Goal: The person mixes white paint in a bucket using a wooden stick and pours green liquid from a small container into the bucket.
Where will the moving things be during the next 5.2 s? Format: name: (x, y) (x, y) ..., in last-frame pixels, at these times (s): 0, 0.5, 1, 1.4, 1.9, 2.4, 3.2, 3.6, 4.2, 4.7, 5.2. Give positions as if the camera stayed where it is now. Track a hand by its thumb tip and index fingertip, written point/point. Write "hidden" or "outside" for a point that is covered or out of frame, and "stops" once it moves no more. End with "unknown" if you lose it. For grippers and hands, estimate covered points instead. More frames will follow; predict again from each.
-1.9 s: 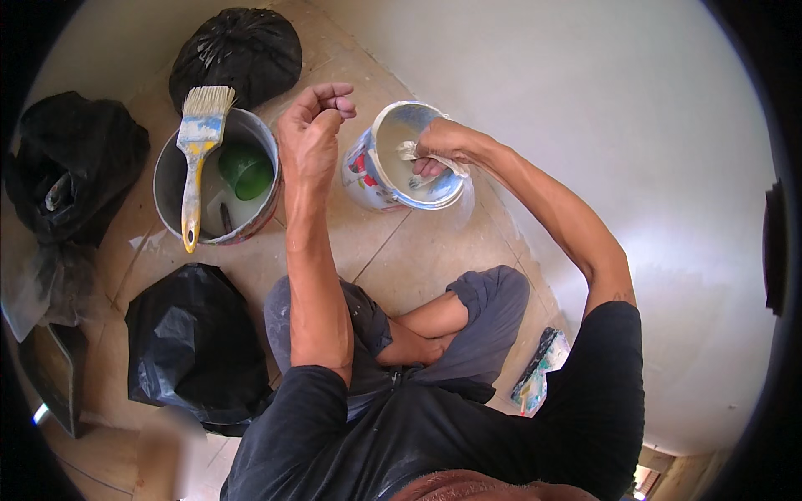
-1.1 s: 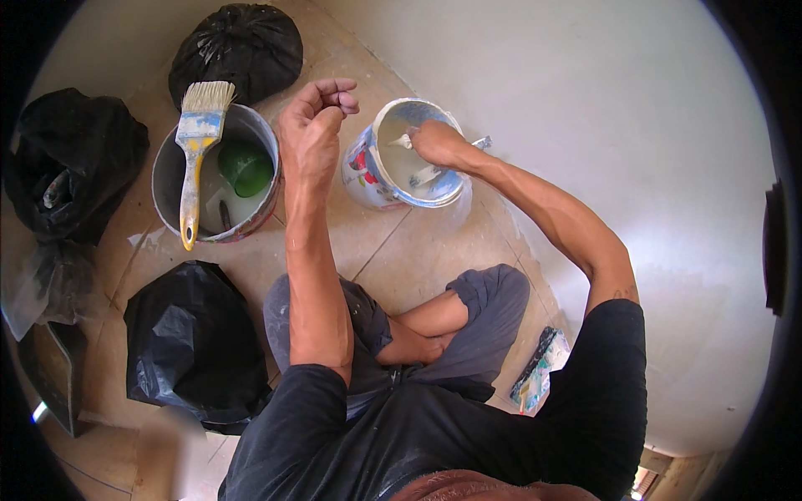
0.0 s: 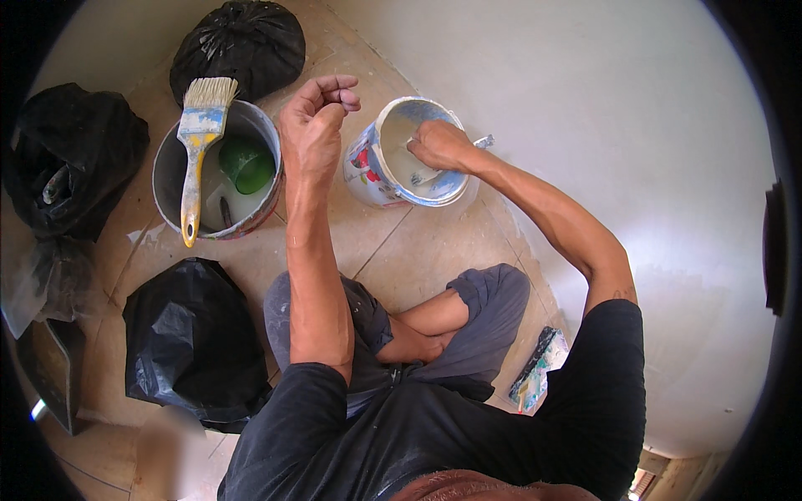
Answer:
small clear plastic pouch with white paste: (455, 168) (456, 168) (457, 165) (457, 163) (458, 164) (457, 163) (457, 165) (456, 167) (461, 167) (435, 168) (407, 159)
left hand: (335, 115)/(352, 83) (335, 114)/(352, 82) (337, 115)/(352, 82) (337, 115)/(352, 82) (335, 114)/(351, 81) (335, 115)/(350, 82) (335, 111)/(351, 85) (337, 114)/(351, 82) (343, 116)/(360, 101) (426, 207)/(454, 217) (402, 159)/(397, 160)
right hand: (413, 147)/(425, 149) (412, 146)/(420, 149) (411, 137)/(421, 147) (415, 143)/(417, 149) (411, 143)/(419, 145) (415, 141)/(414, 140) (414, 148)/(413, 142) (418, 148)/(413, 141) (432, 130)/(426, 140) (436, 120)/(419, 120) (442, 119)/(436, 118)

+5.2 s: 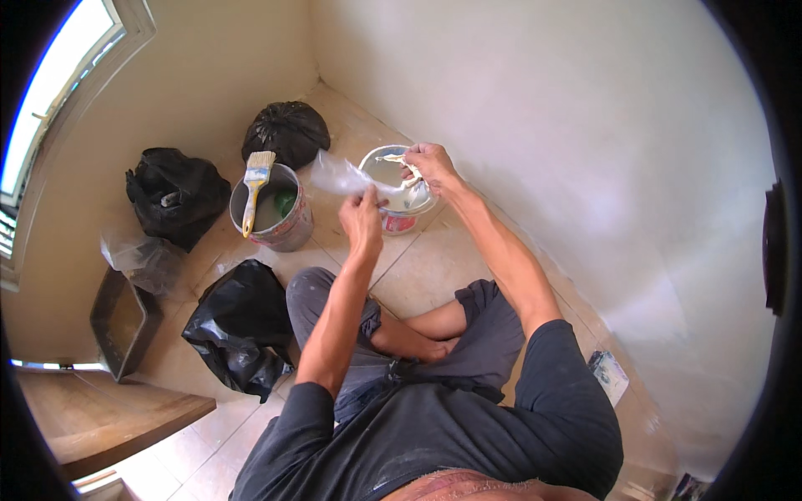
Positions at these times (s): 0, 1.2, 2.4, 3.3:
small clear plastic pouch with white paste: (382, 188) (416, 186) (405, 174) (191, 223)
clear plastic bag of scraps: (145, 262) (145, 262) (149, 264) (179, 266)
left hand: (372, 186)/(375, 190) (410, 173)/(403, 169) (108, 244)/(111, 254) (153, 278)/(159, 279)
right hand: (403, 156)/(402, 156) (404, 140)/(414, 133) (412, 163)/(411, 154) (196, 200)/(199, 198)

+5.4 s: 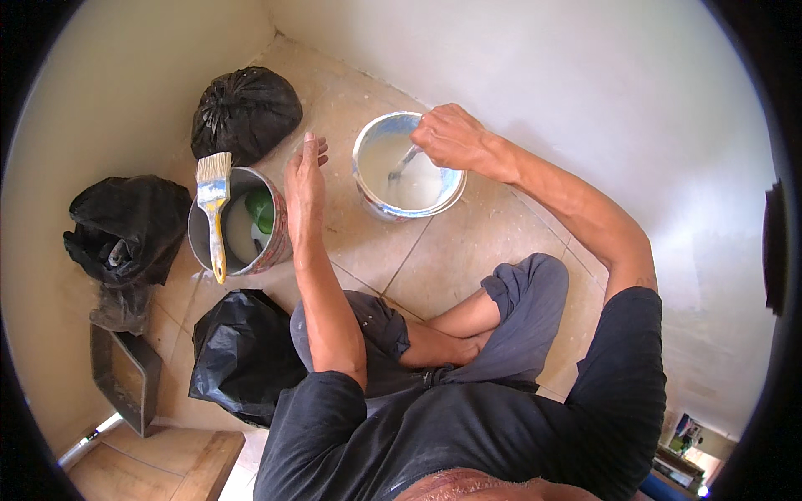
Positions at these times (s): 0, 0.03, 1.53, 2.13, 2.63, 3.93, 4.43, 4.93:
paint-stained stirring stick: (412, 152) (410, 150) (422, 189) (405, 135) (415, 194) (398, 145) (402, 184) (412, 140)
left hand: (308, 137)/(321, 145) (307, 136)/(320, 144) (333, 138)/(335, 142) (320, 135)/(317, 135) (322, 139)/(321, 137) (338, 133)/(332, 134) (334, 134)/(329, 135) (330, 136)/(326, 136)
right hand: (429, 139)/(434, 140) (431, 135)/(436, 137) (445, 171)/(458, 168) (427, 123)/(436, 119) (424, 185)/(427, 176) (419, 128)/(431, 124) (423, 175)/(434, 168) (437, 131)/(442, 130)

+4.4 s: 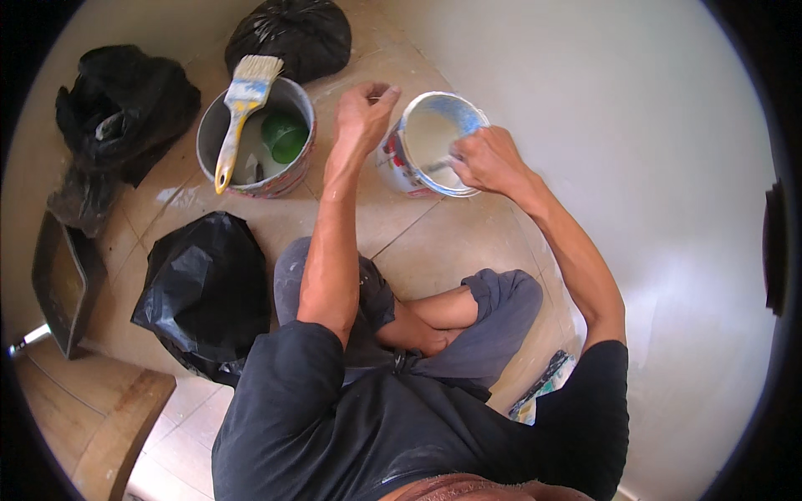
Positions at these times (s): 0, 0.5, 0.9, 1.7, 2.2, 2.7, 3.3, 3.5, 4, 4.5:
paint-stained stirring stick: (445, 162) (463, 126) (446, 164) (455, 127) (451, 162) (470, 138) (436, 124) (432, 129) (424, 142) (424, 145)
left hand: (396, 90)/(385, 90) (394, 90)/(384, 89) (396, 88)/(384, 88) (378, 84)/(368, 84) (406, 93)/(393, 88) (386, 82)/(374, 81) (380, 86)/(366, 84) (382, 87)/(370, 84) stops
right hand: (461, 162)/(472, 160) (485, 130)/(489, 131) (467, 166)/(480, 167) (477, 129)/(481, 129) (461, 157)/(474, 158) (489, 136)/(498, 138) (446, 111)/(449, 105) (475, 126)/(478, 122) (442, 138)/(448, 133) (475, 166)/(482, 161)

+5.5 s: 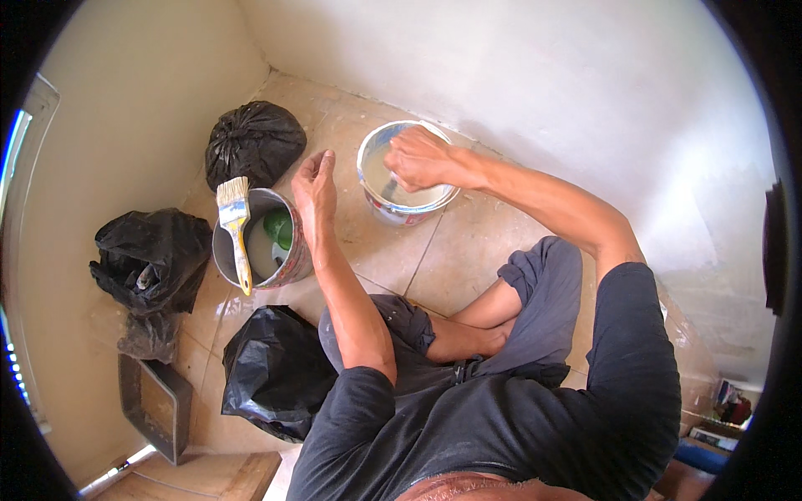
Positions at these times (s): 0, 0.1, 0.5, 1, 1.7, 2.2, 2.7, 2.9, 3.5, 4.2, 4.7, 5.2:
paint-stained stirring stick: (392, 183) (390, 159) (439, 174) (404, 143) (405, 145) (423, 184) (431, 153) (427, 191) (432, 159) (424, 152) (394, 164) (435, 188)
left hand: (330, 152)/(326, 154) (333, 151)/(330, 152) (330, 151)/(326, 151) (315, 152)/(313, 149) (326, 141)/(319, 140) (322, 145)/(315, 145) (313, 151)/(310, 145) (309, 153)/(306, 149) (313, 151)/(309, 147) (304, 153)/(298, 149) (305, 152)/(290, 150) (306, 152)/(290, 149)
right hand: (405, 172)/(409, 165) (401, 150)/(406, 143) (452, 168)/(454, 161) (416, 135)/(419, 129) (412, 138)/(423, 133) (433, 173)/(443, 165) (432, 145)/(438, 137) (433, 176)/(432, 167) (436, 149)/(439, 144) (432, 145)/(434, 138) (410, 154)/(413, 147) (450, 180)/(451, 171)

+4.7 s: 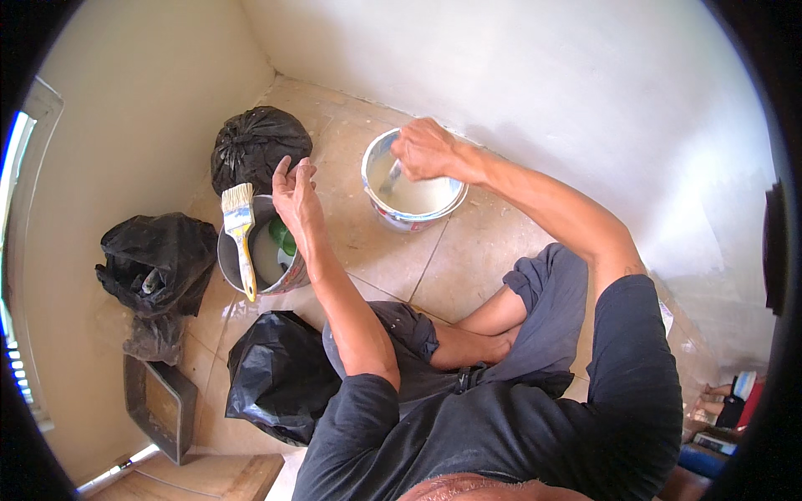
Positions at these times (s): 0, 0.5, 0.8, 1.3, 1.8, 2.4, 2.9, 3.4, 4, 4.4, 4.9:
paint-stained stirring stick: (395, 172) (436, 196) (392, 163) (428, 203) (424, 153) (394, 152) (416, 204) (436, 169) (404, 147) (440, 202) (420, 150)
right hand: (412, 161)/(414, 154) (451, 187)/(453, 178) (408, 154)/(412, 147) (443, 194)/(448, 186) (434, 143)/(436, 138) (405, 144)/(406, 137) (430, 195)/(435, 187) (452, 159)/(453, 154) (414, 136)/(415, 131) (453, 195)/(459, 188) (433, 139)/(434, 134)

